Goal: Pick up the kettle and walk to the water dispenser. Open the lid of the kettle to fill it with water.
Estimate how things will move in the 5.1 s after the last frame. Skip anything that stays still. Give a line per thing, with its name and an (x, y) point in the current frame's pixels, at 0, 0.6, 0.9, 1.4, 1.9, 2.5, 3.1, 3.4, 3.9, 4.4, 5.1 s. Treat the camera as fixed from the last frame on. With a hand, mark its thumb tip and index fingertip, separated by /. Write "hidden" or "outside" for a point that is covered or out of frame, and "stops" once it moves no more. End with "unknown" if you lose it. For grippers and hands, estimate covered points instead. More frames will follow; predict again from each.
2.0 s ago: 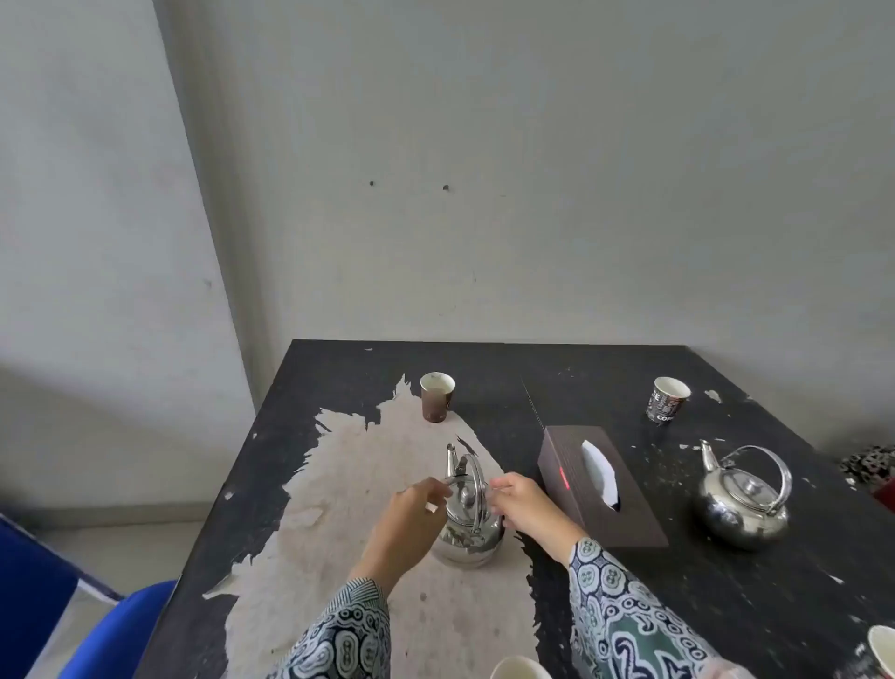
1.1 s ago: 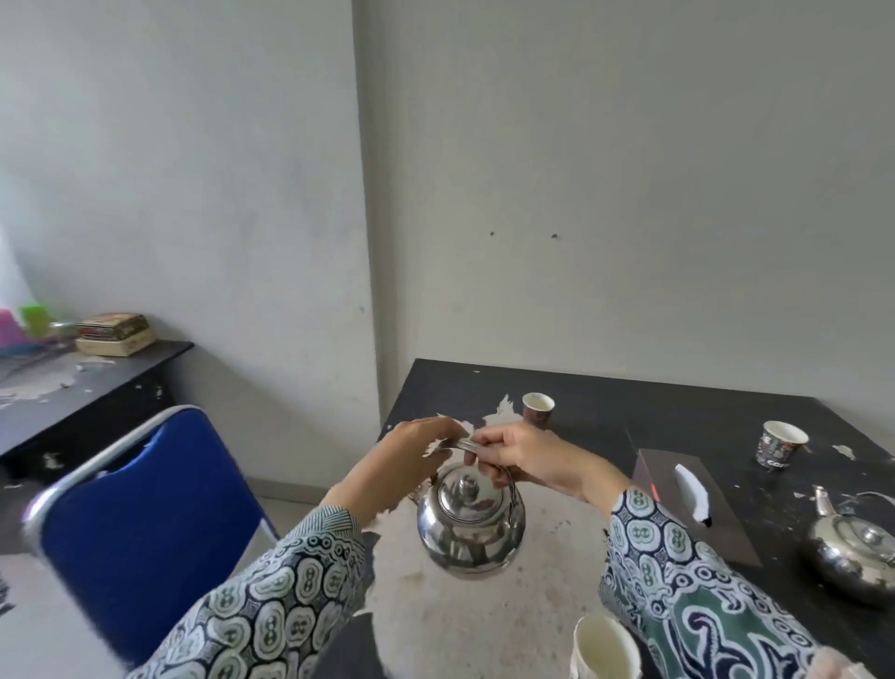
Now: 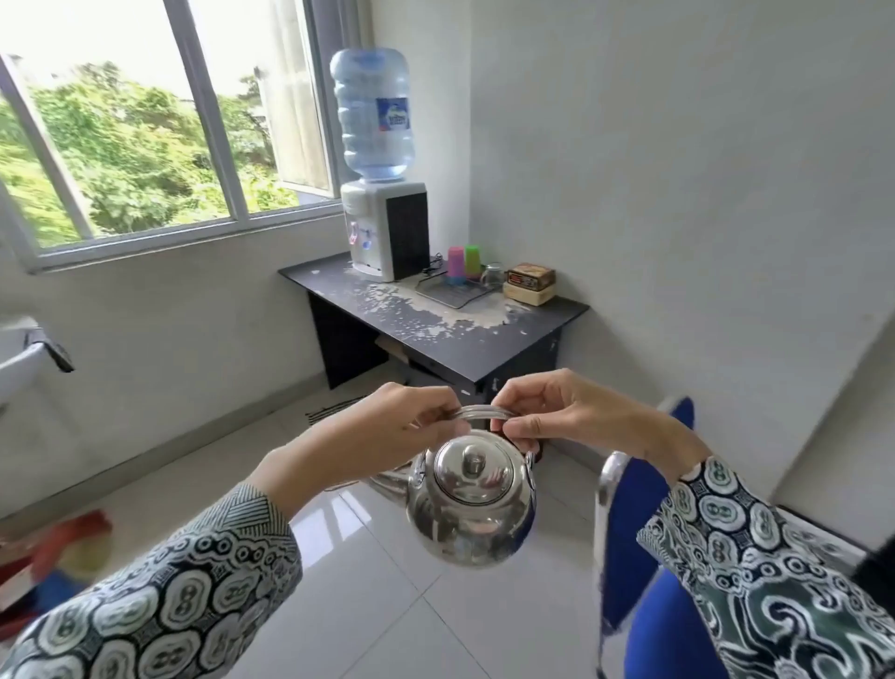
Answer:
small steel kettle: (471, 504) (394, 305) (369, 271) (328, 231) (328, 233) (329, 248) stops
round steel kettle lid: (473, 468) (395, 289) (367, 257) (328, 221) (329, 227) (332, 246) (331, 252) (331, 252) (331, 252) (334, 257) (337, 238)
left hand: (472, 423)/(458, 435) (392, 269)/(384, 277) (361, 239)/(358, 242) (324, 209)/(322, 210) (321, 216)/(321, 217) (325, 238)/(328, 238) (323, 254)/(330, 246) (319, 253)/(321, 256) (324, 253)/(331, 246) (328, 257)/(341, 252) (328, 260)/(341, 252)
right hand: (505, 432)/(491, 429) (411, 273)/(404, 268) (379, 243)/(373, 237) (337, 211)/(332, 205) (335, 219)/(333, 216) (339, 242)/(333, 236) (330, 251)/(327, 244) (324, 260)/(321, 256) (327, 248)/(331, 249) (333, 256)/(335, 260) (339, 239)/(342, 247)

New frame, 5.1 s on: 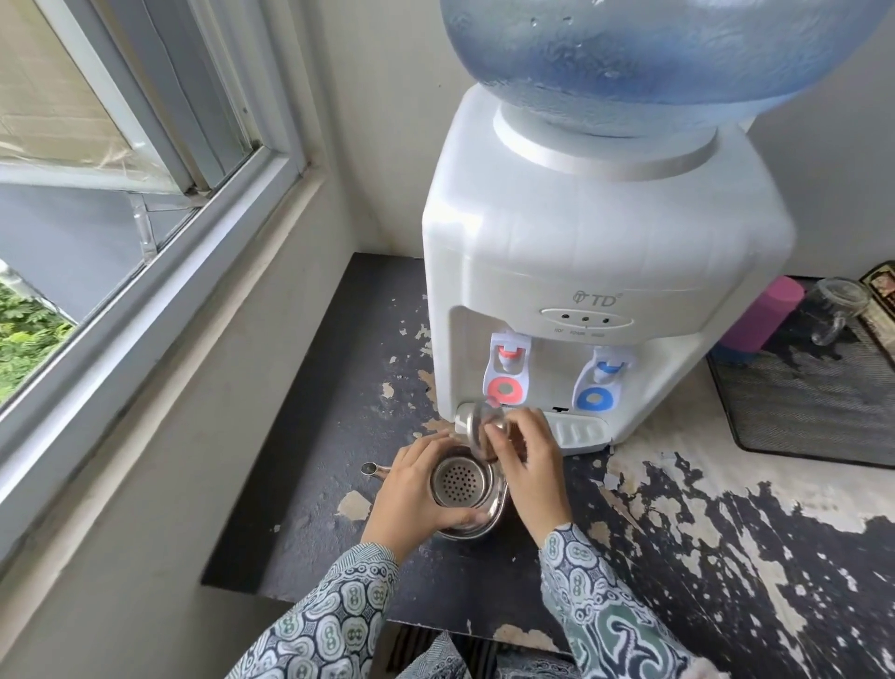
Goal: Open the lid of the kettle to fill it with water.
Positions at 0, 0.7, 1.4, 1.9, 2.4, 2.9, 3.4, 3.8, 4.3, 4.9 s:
small steel kettle: (463, 493) (463, 492) (496, 452) (503, 431) stops
round steel kettle lid: (480, 427) (547, 504) (541, 510) stops
left hand: (491, 520)/(466, 439) (492, 522)/(458, 428) (510, 506)/(464, 400) (523, 458)/(473, 365) (522, 456)/(472, 365) (516, 456)/(466, 365) (513, 451)/(467, 366) (513, 442)/(466, 359) (521, 460)/(464, 354) (520, 457)/(465, 356)
right hand: (488, 425)/(495, 436) (548, 504)/(551, 478) (538, 453)/(541, 423) (541, 409)/(549, 382) (509, 398)/(516, 423) (526, 402)/(524, 398) (516, 418)/(533, 378) (521, 416)/(538, 376) (518, 416)/(539, 371) (519, 412)/(539, 369)

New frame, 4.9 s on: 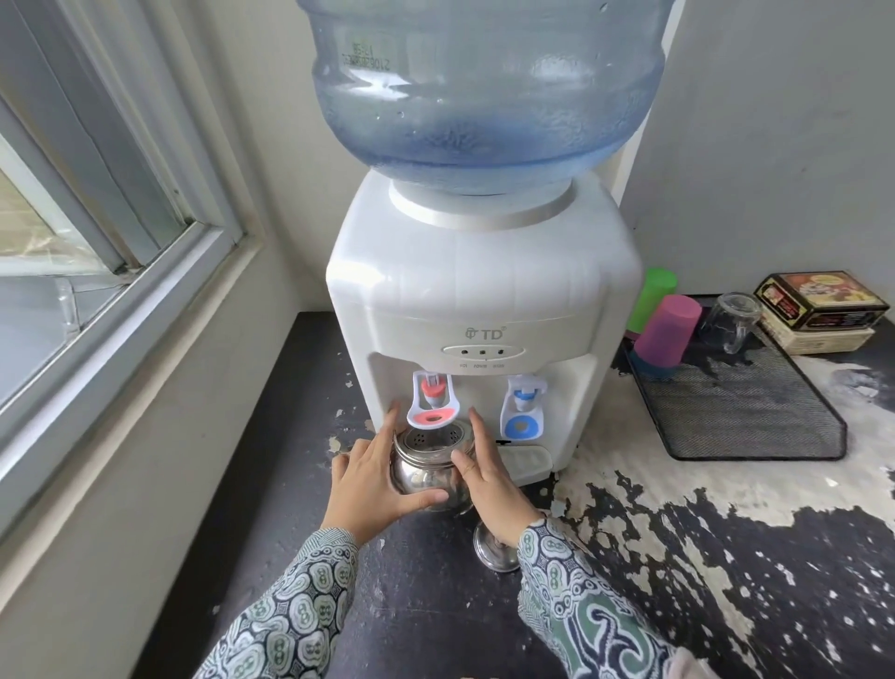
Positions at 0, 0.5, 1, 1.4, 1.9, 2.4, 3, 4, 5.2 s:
small steel kettle: (431, 468) (431, 466) (430, 465) (430, 465) (430, 466) (430, 467) (425, 467) (404, 545) (393, 547)
round steel kettle lid: (495, 547) (495, 547) (495, 547) (495, 547) (495, 547) (495, 547) (495, 547) (495, 547) (408, 520)
left hand: (450, 493)/(395, 400) (451, 497)/(398, 400) (448, 496)/(401, 404) (448, 497)/(401, 403) (447, 499)/(402, 401) (447, 499)/(402, 400) (445, 502)/(403, 406) (411, 608)/(381, 499) (409, 611)/(393, 499)
right hand: (450, 448)/(468, 404) (455, 448)/(469, 407) (455, 444)/(469, 407) (454, 445)/(467, 408) (464, 431)/(462, 427) (449, 391)/(460, 429) (455, 437)/(461, 418) (435, 564)/(453, 521) (402, 540)/(406, 515)

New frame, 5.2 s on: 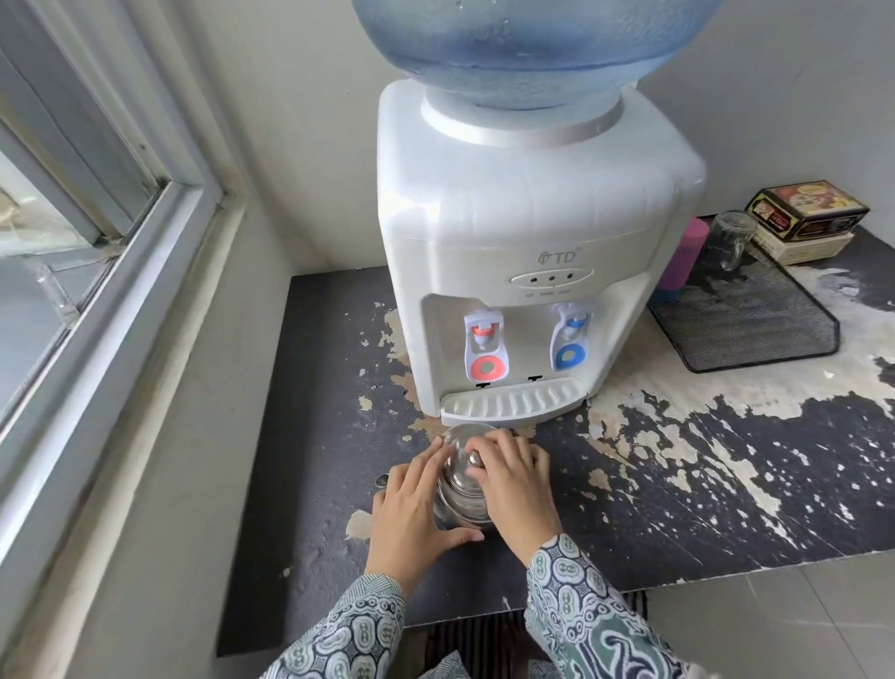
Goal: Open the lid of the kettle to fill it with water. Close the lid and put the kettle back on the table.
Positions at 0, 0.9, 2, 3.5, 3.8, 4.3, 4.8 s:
small steel kettle: (463, 484) (471, 483) (467, 486) outside outside hidden hidden
round steel kettle lid: (473, 458) (472, 467) (468, 471) outside hidden hidden hidden
left hand: (491, 538)/(452, 441) (483, 522)/(455, 436) (457, 407)/(448, 461) outside unknown
right hand: (466, 479)/(468, 454) (470, 484)/(475, 432) (523, 443)/(499, 446) outside unknown

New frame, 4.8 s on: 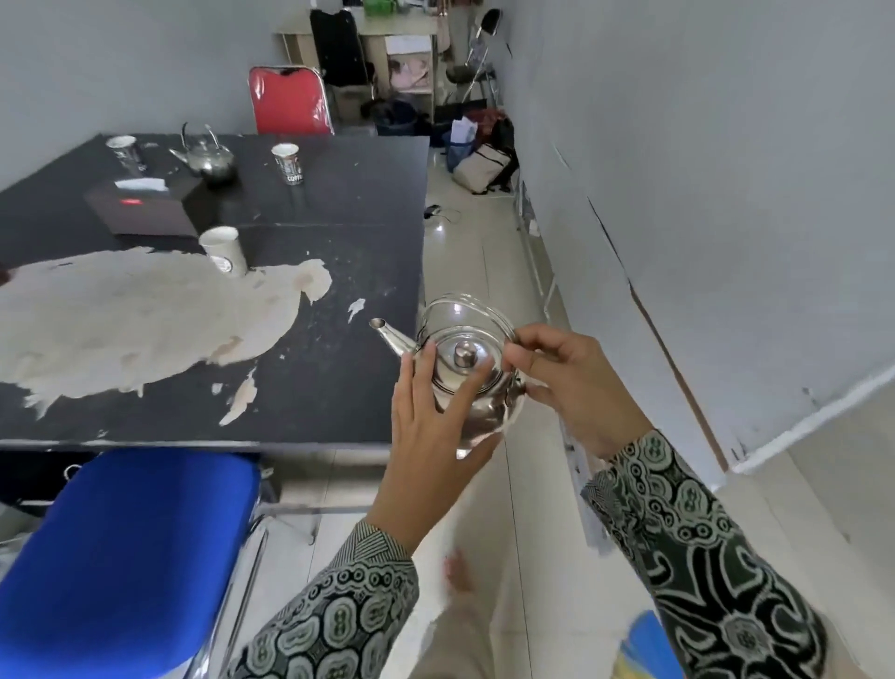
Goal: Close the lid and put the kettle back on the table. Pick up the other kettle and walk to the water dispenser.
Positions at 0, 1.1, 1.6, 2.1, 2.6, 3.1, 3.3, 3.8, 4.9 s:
small steel kettle: (468, 381) (378, 167) (244, 96) (116, 107) (129, 234) (116, 251) (104, 251) stops
round steel kettle lid: (466, 358) (373, 151) (234, 81) (97, 93) (115, 223) (102, 241) (88, 241) stops
left hand: (499, 428)/(484, 356) (411, 180)/(379, 153) (278, 133)/(243, 90) (146, 130)/(84, 87) (186, 265)/(128, 245) (142, 259)/(104, 239) (129, 262)/(88, 240) (76, 230)/(79, 227) (182, 95)/(179, 98)
right hand: (499, 352)/(496, 355) (385, 129)/(388, 138) (257, 58)/(250, 47) (107, 67)/(101, 58) (124, 205)/(122, 207) (148, 240)/(116, 237) (136, 241)/(105, 237) (141, 222)/(117, 225) (201, 98)/(195, 100)

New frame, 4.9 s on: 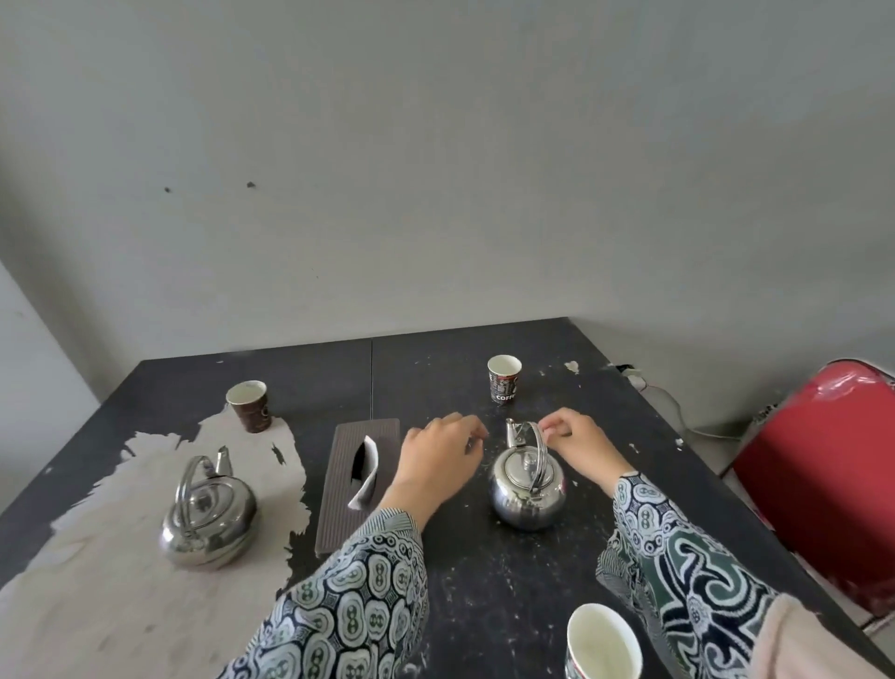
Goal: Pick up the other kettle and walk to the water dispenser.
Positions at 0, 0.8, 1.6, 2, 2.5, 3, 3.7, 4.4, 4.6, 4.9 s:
larger steel kettle: (527, 486) (523, 439) outside hidden hidden hidden hidden hidden outside outside
left hand: (478, 436)/(485, 429) (504, 429)/(514, 398) outside unknown
right hand: (546, 436)/(536, 431) (508, 381)/(502, 389) outside unknown

